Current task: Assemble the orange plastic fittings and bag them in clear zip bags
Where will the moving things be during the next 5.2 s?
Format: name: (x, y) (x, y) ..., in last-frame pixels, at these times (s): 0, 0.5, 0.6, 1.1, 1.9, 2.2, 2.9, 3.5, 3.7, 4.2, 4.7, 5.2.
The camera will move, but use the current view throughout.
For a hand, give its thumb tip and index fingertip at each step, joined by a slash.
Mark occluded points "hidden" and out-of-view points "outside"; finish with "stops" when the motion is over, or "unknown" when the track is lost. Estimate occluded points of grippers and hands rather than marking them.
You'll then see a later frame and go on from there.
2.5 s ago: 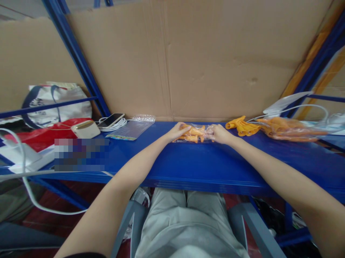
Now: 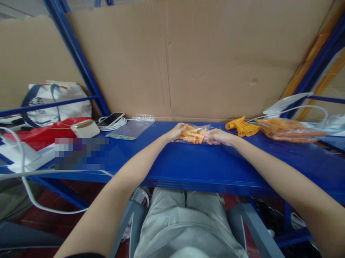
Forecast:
clear zip bag filled with orange fittings: (193, 135) (191, 135) (189, 135) (186, 137) (191, 143) (190, 144) (189, 144) (190, 145) (191, 145) (192, 143) (191, 145) (190, 145)
left hand: (187, 127)/(186, 126) (182, 128)/(185, 123) (180, 128)/(183, 123) (179, 126)/(180, 123) (183, 127)/(184, 127) (182, 129)/(182, 130) (178, 130)/(177, 127) (182, 132)/(177, 129) (181, 131)/(177, 128) (180, 130)/(177, 127) (174, 132)/(177, 131) (173, 132)/(176, 134)
right hand: (200, 136)/(205, 140) (203, 128)/(206, 134) (204, 123)/(205, 133) (202, 134)/(204, 136) (205, 130)/(208, 137) (206, 131)/(205, 134) (206, 132)/(205, 134) (205, 133)/(202, 132) (207, 131)/(204, 130) (206, 129)/(208, 127) (206, 133)/(206, 133) (208, 136)/(206, 137)

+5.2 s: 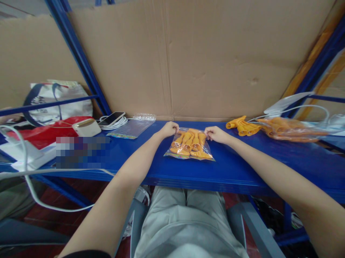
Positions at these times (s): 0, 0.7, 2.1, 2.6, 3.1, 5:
clear zip bag filled with orange fittings: (190, 144) (190, 144) (197, 148) (197, 150) (194, 153) hidden
left hand: (173, 131)/(177, 133) (174, 131)/(177, 134) (182, 129)/(186, 133) (185, 129)/(187, 132) (186, 128)/(189, 130) (172, 126)/(176, 128)
right hand: (208, 135)/(207, 136) (207, 134)/(207, 137) (206, 121)/(211, 127) (199, 136)/(200, 138) (195, 136)/(195, 139) unknown

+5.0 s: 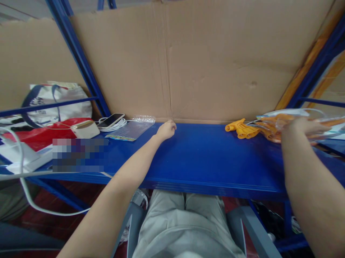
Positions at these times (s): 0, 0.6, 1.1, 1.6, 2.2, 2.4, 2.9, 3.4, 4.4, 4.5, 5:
empty clear zip bag: (132, 129) (132, 129) (132, 129) (134, 130) (136, 131) (138, 131) (157, 124) (185, 127) (180, 129) stops
bunch of orange plastic fittings: (242, 129) (242, 129) (242, 129) (243, 128) (243, 128) (243, 128) (241, 128) (241, 127) (229, 128) (228, 128) (218, 127)
left hand: (171, 128)/(176, 130) (171, 129)/(176, 131) (157, 132)/(152, 126) (157, 131)/(155, 127) (155, 131)/(153, 126) (156, 132)/(156, 126) (168, 128)/(175, 122) (190, 133)/(198, 132) (179, 134)/(186, 132) (179, 134)/(184, 134) (179, 134)/(182, 136)

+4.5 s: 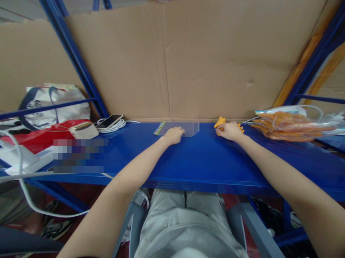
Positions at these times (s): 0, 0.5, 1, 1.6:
bunch of orange plastic fittings: (226, 126) (217, 126) (217, 125) (218, 123)
right hand: (217, 128)/(217, 129) (213, 130)/(213, 133) (210, 133)/(214, 130) (221, 124)/(221, 124)

